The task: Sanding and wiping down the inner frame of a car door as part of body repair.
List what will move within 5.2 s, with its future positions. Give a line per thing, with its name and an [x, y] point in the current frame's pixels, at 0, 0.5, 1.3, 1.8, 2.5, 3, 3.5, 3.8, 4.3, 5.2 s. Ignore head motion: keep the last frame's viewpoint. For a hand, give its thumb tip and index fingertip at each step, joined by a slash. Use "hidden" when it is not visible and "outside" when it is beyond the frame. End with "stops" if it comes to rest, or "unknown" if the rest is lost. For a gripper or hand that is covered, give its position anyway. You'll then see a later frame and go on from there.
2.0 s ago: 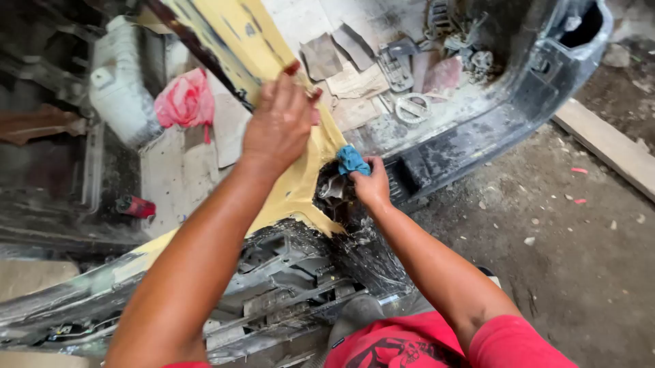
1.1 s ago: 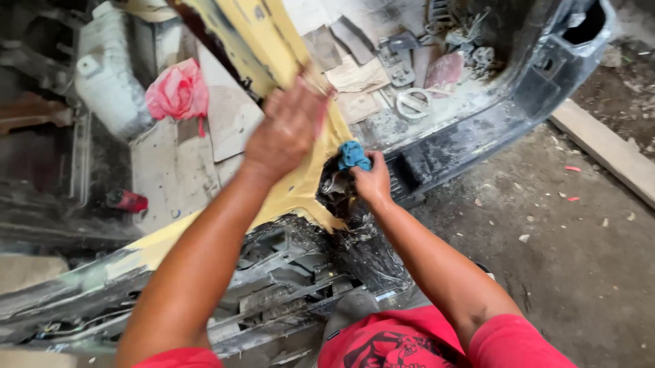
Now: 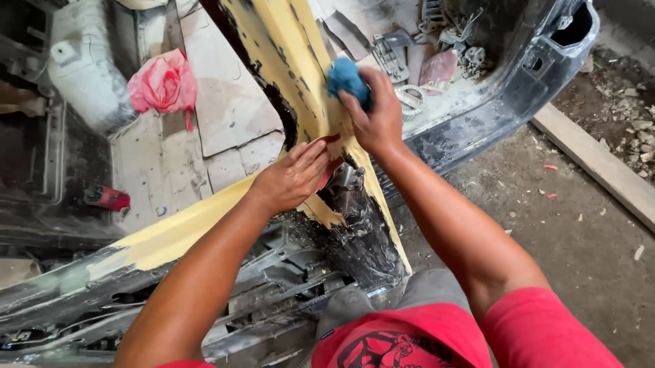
reddish-brown sandpaper: [326, 153] [238, 137] [308, 151] [282, 177] [293, 142] [304, 119] [295, 107] [288, 168] [251, 194] [265, 182]
blue rag: [348, 82] [329, 164] [335, 151] [325, 157] [332, 146] [332, 151] [332, 156] [332, 159] [329, 153] [289, 128]
left hand: [316, 179]/[322, 159] [241, 143]/[238, 120] [307, 176]/[299, 151] [285, 196]/[283, 173] [313, 158]/[296, 138] [329, 145]/[304, 122] [318, 132]/[293, 109] [300, 186]/[288, 165] [264, 208]/[255, 191] [282, 190]/[266, 170]
right hand: [346, 94]/[362, 76] [328, 184]/[324, 168] [329, 180]/[325, 161] [323, 176]/[322, 157] [329, 173]/[324, 160] [334, 175]/[333, 155] [332, 181]/[332, 167] [329, 179]/[328, 162] [330, 168]/[333, 150] [325, 132]/[294, 123]

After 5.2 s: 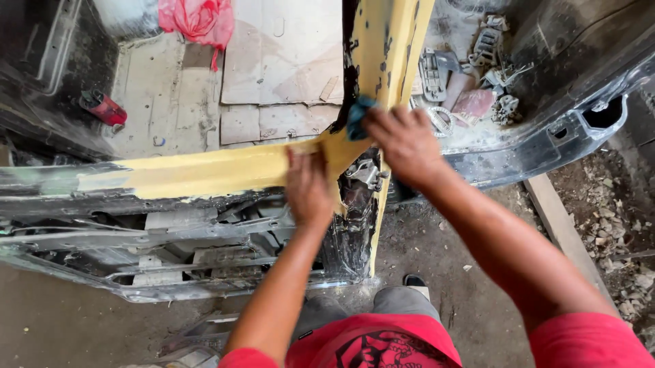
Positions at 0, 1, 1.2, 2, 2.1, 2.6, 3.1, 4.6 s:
reddish-brown sandpaper: [306, 158] [375, 107] [371, 100] [369, 121] [360, 140] [363, 164] [349, 143] [337, 143]
blue rag: [360, 118] [413, 99] [412, 100] [413, 97] [413, 100] [392, 167] [368, 172] [438, 26]
left hand: [319, 173]/[313, 148] [391, 123]/[380, 91] [382, 125]/[368, 97] [378, 138]/[374, 114] [355, 148]/[358, 134] [356, 156]/[360, 146] [357, 157]/[356, 144] [346, 154]/[348, 128]
right hand: [394, 137]/[367, 115] [405, 107]/[411, 99] [403, 109]/[410, 101] [404, 108]/[413, 97] [405, 108]/[413, 95] [367, 183]/[372, 149] [353, 200]/[358, 156] [392, 47]/[445, 4]

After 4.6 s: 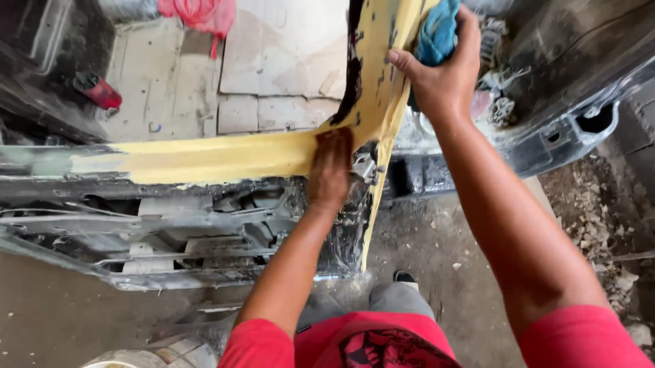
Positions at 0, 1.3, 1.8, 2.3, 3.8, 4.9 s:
reddish-brown sandpaper: [335, 143] [212, 176] [203, 177] [224, 168] [270, 171] [275, 174]
blue rag: [437, 34] [389, 107] [297, 152] [293, 153] [313, 154] [312, 155]
left hand: [343, 155]/[346, 129] [227, 182]/[217, 160] [228, 182]/[218, 165] [241, 176]/[230, 156] [281, 176]/[279, 165] [278, 182]/[277, 166]
right hand: [393, 51]/[445, 12] [372, 120]/[400, 98] [298, 169]/[298, 145] [301, 170]/[296, 153] [317, 164]/[310, 142] [317, 164]/[308, 143]

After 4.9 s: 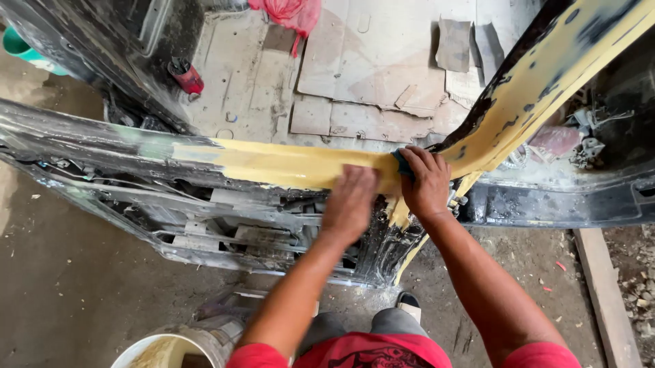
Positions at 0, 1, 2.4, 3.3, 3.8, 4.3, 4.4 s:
reddish-brown sandpaper: [360, 175] [353, 175] [386, 173] [319, 162] [315, 160] [384, 168] [313, 159]
blue rag: [403, 162] [404, 161] [405, 157] [458, 106] [457, 108] [455, 118] [452, 113]
left hand: [365, 184]/[363, 166] [350, 193]/[362, 167] [391, 183]/[389, 167] [336, 175]/[330, 152] [320, 169]/[328, 157] [388, 183]/[394, 166] [315, 179]/[326, 154]
right hand: [406, 171]/[403, 148] [406, 172]/[402, 149] [409, 167]/[404, 145] [485, 110]/[476, 106] [479, 113]/[470, 108] [479, 120]/[468, 114] [477, 122]/[468, 117]

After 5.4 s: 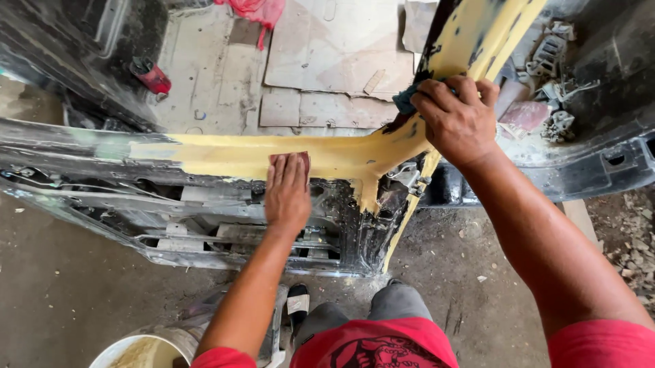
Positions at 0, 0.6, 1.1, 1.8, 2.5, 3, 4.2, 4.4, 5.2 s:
reddish-brown sandpaper: [290, 164] [358, 162] [383, 152] [277, 157] [265, 155] [285, 152] [218, 166] [232, 158] [281, 148]
blue rag: [406, 100] [410, 100] [407, 101] [405, 104] [401, 120] [400, 121] [275, 148] [230, 155] [410, 134]
left hand: [307, 179]/[300, 156] [367, 175]/[367, 153] [393, 164]/[391, 138] [280, 176]/[290, 149] [286, 162]/[283, 143] [299, 161]/[296, 145] [222, 168]/[216, 155] [237, 162]/[234, 144] [295, 161]/[300, 147]
right hand: [434, 102]/[421, 98] [429, 106]/[420, 101] [431, 106]/[420, 100] [425, 111]/[417, 106] [418, 135]/[411, 123] [418, 136]/[410, 126] [283, 174]/[271, 158] [266, 181]/[247, 164] [437, 144]/[424, 127]

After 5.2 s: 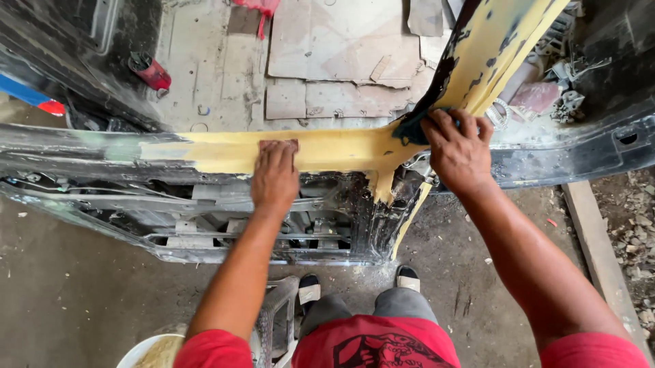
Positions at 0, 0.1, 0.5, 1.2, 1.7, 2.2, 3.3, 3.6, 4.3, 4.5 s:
reddish-brown sandpaper: [279, 149] [304, 151] [251, 151] [328, 158] [290, 156] [290, 159] [278, 158] [316, 159] [309, 155] [391, 141]
blue rag: [411, 128] [402, 136] [388, 142] [384, 151] [381, 151] [402, 146] [411, 142] [413, 145] [415, 143] [420, 134]
left hand: [295, 162]/[298, 147] [319, 161]/[320, 144] [271, 159]/[271, 144] [330, 174]/[341, 155] [297, 167]/[306, 149] [314, 162]/[317, 144] [293, 170]/[290, 156] [321, 169]/[330, 151] [331, 161]/[329, 143] [411, 147]/[412, 130]
right hand: [439, 137]/[425, 120] [427, 143]/[413, 128] [411, 148]/[400, 132] [404, 159]/[392, 143] [399, 160]/[392, 142] [431, 151]/[417, 139] [435, 147]/[425, 133] stops

